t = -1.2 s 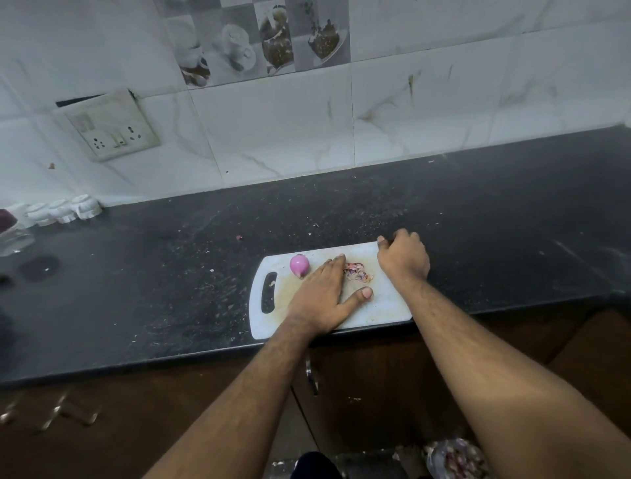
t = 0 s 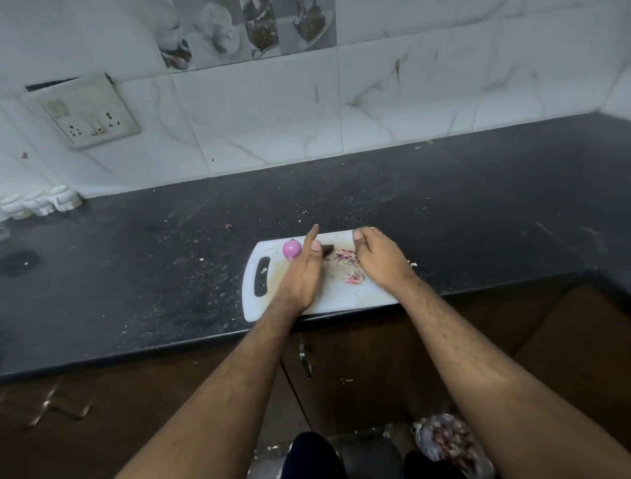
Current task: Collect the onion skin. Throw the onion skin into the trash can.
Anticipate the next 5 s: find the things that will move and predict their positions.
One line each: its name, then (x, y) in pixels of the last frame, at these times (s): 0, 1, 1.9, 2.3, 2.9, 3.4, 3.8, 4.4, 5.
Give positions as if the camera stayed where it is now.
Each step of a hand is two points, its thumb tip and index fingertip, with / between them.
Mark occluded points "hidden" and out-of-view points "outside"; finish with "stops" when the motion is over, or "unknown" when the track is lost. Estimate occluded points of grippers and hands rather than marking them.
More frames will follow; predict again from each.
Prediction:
pink onion skin scraps: (348, 263) (333, 256) (330, 248) hidden hidden hidden hidden (208, 457) outside
left hand: (317, 239)/(318, 228) (312, 234)/(329, 243) (315, 241)/(331, 243) (316, 233)/(311, 232) (325, 248)/(332, 249) (331, 269)/(339, 267) (326, 287)/(333, 269) (168, 471)/(171, 456) outside
right hand: (358, 231)/(355, 238) (329, 267)/(339, 244) (347, 231)/(365, 223) (321, 246)/(316, 232) (341, 277)/(337, 274) (356, 262)/(349, 257) (355, 264)/(348, 260) (210, 456)/(202, 447) outside

